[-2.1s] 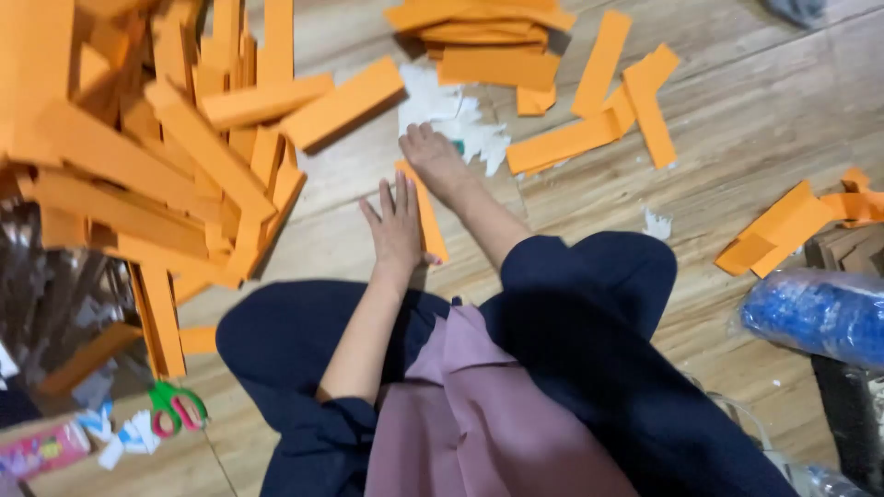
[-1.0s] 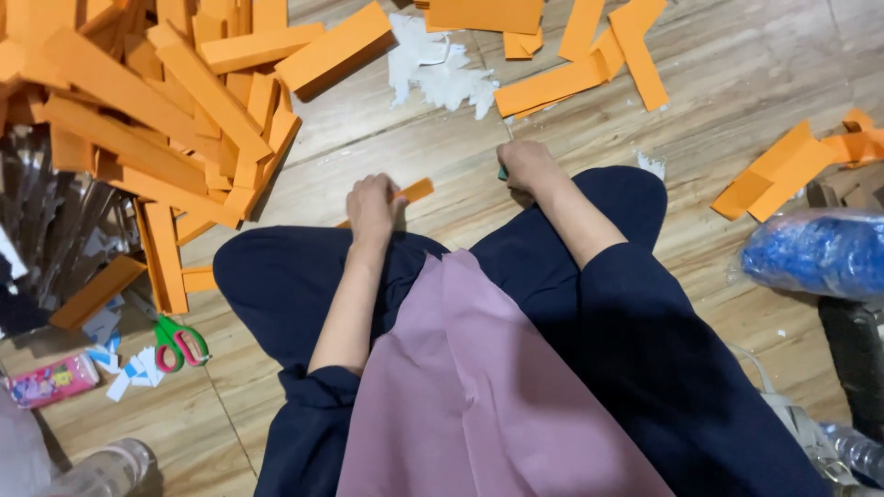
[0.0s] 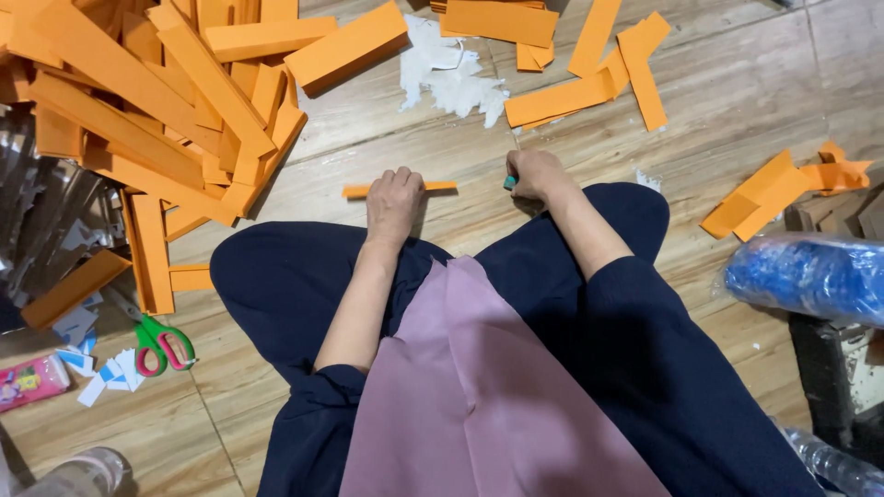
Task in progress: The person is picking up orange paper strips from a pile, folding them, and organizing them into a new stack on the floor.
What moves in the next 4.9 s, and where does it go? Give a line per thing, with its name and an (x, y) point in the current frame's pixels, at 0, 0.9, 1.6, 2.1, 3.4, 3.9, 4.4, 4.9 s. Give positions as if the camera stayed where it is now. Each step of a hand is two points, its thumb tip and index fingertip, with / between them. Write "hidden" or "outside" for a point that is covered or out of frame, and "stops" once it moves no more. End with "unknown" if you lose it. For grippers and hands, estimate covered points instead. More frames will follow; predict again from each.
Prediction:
orange paper strip: (401, 189) (403, 194) (405, 197) (402, 202) (445, 185) (447, 187) (181, 17) (295, 42)
small teal cutter: (510, 181) (507, 176) (506, 178) (532, 189) stops
left hand: (418, 190)/(413, 191) (422, 187)/(419, 195) (424, 190)/(421, 198) (429, 196)/(426, 201) (390, 189)/(388, 188) (393, 194)/(392, 192) (104, 70)/(129, 89) (327, 88)/(305, 54)
right hand: (514, 194)/(514, 177) (514, 194)/(514, 178) (516, 193)/(512, 172) (441, 212)/(443, 203) (484, 176)/(481, 178) (490, 173)/(485, 171) (519, 178)/(532, 146) (543, 184)/(540, 179)

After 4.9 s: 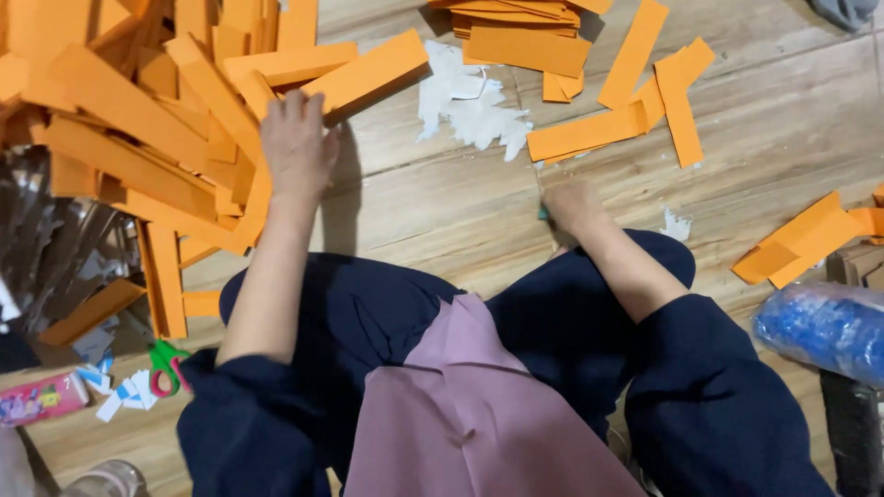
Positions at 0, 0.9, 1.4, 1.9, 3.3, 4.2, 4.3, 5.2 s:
orange paper strip: hidden (373, 50) (462, 182) (452, 212) (431, 199) (441, 211) stops
left hand: (338, 127)/(316, 96) (339, 87)/(337, 72) (430, 196)/(436, 192) (414, 212)/(413, 218) (340, 104)/(338, 89) (415, 219)/(413, 214) (421, 226)/(419, 221) (403, 224)/(400, 213)
right hand: (561, 226)/(558, 219) (535, 179)/(548, 167) (448, 195)/(446, 182) (448, 208)/(451, 209) (438, 205)/(426, 200) (440, 212)/(447, 208) (444, 217)/(449, 214) (474, 215)/(487, 186)

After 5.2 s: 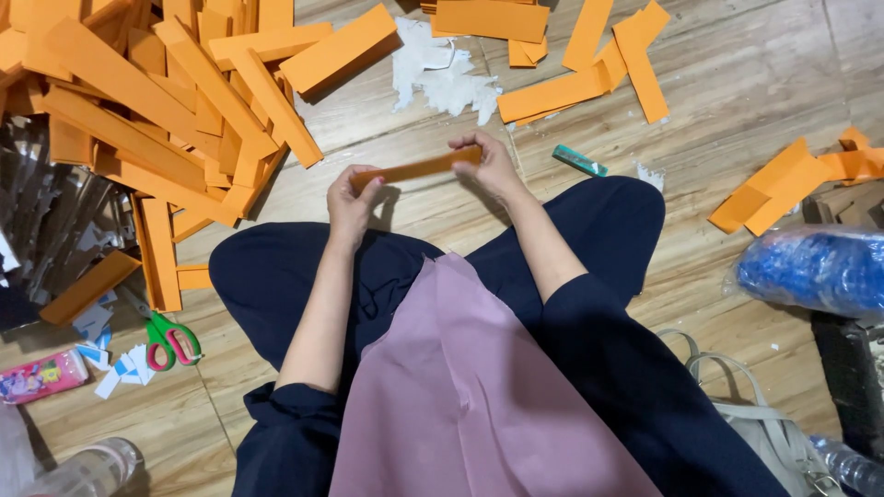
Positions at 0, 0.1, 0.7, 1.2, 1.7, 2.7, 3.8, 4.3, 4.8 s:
orange paper strip: (417, 167) (425, 161) (430, 156) (427, 173) (428, 163) (427, 161) (432, 153) (429, 157) (426, 160)
left hand: (384, 179)/(381, 169) (386, 176)/(378, 162) (399, 165)/(397, 163) (386, 166)/(389, 161) (395, 170)/(393, 173) (402, 183)/(399, 186) (412, 177)/(405, 170) stops
right hand: (451, 167)/(461, 138) (463, 159)/(465, 143) (462, 154)/(463, 131) (431, 173)/(434, 172) (421, 159)/(431, 163) (419, 171)/(425, 172) (412, 173)/(415, 170) (433, 166)/(438, 167) (437, 167)/(441, 168)

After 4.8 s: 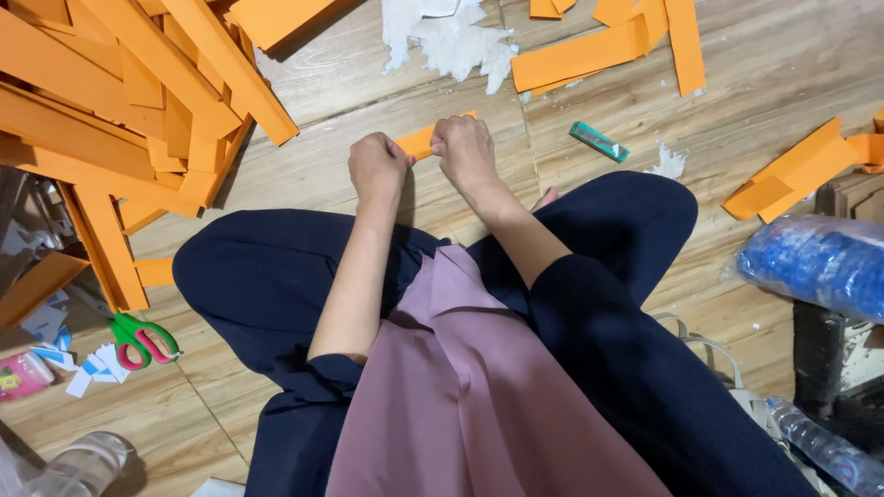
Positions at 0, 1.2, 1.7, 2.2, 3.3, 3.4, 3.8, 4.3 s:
left hand: (409, 162)/(402, 160) (433, 148)/(420, 150) (439, 150)/(415, 149) (438, 152)/(413, 142) (405, 156)/(405, 132) (398, 156)/(405, 137) (365, 168)/(362, 166) (365, 168)/(362, 163)
right hand: (434, 148)/(439, 151) (463, 132)/(467, 133) (465, 137)/(489, 124) (447, 189)/(440, 152) (441, 194)/(439, 141) (445, 182)/(440, 145) (449, 165)/(446, 165) (449, 165)/(446, 165)

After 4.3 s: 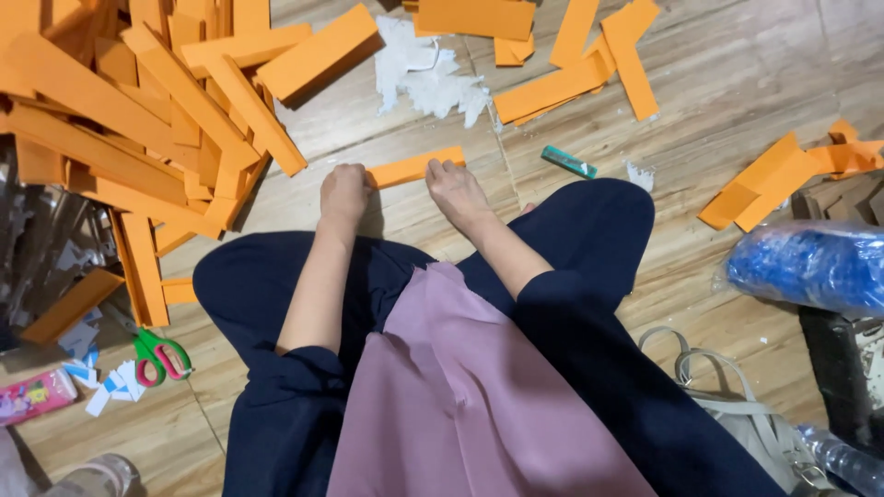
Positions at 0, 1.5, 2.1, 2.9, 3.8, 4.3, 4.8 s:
small teal cutter: (569, 162) (569, 162) (496, 146) (425, 92) (415, 188) (418, 191) (437, 118)
orange paper strip: (403, 170) (394, 149) (396, 150) (394, 148) (393, 149) (395, 150) (392, 142)
left hand: (367, 191)/(364, 187) (414, 173)/(404, 127) (414, 199)/(394, 119) (409, 195)/(379, 116) (405, 198)/(380, 111) (408, 201)/(378, 112) (406, 192)/(374, 106)
right hand: (437, 180)/(435, 181) (413, 193)/(420, 205) (504, 151)/(503, 148) (387, 110)/(388, 113) (417, 194)/(423, 189) (421, 197)/(421, 188) (404, 132)/(399, 136)

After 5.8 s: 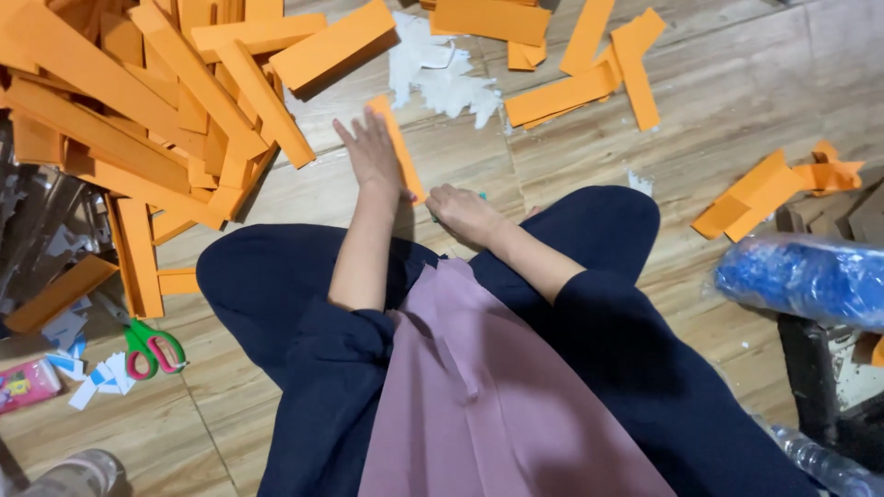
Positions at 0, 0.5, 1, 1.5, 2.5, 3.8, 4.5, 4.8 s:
small teal cutter: (453, 203) (584, 172) stops
orange paper strip: (401, 149) (374, 176) hidden hidden hidden hidden hidden hidden
orange paper strip: hidden hidden hidden (344, 33) (340, 29) (422, 151) (403, 157) (426, 161)
left hand: (407, 179)/(384, 118) (357, 192)/(345, 191) (279, 92)/(259, 43) (319, 77)/(300, 69) (304, 66)/(305, 50) (390, 175)/(356, 125) (391, 170)/(392, 157) (384, 151)/(384, 139)
right hand: (440, 215)/(435, 209) (515, 176)/(523, 162) (483, 157)/(486, 146) (474, 145)/(478, 143) (480, 150)/(483, 147) (455, 150)/(457, 135) (414, 169)/(399, 141) (419, 160)/(423, 160)

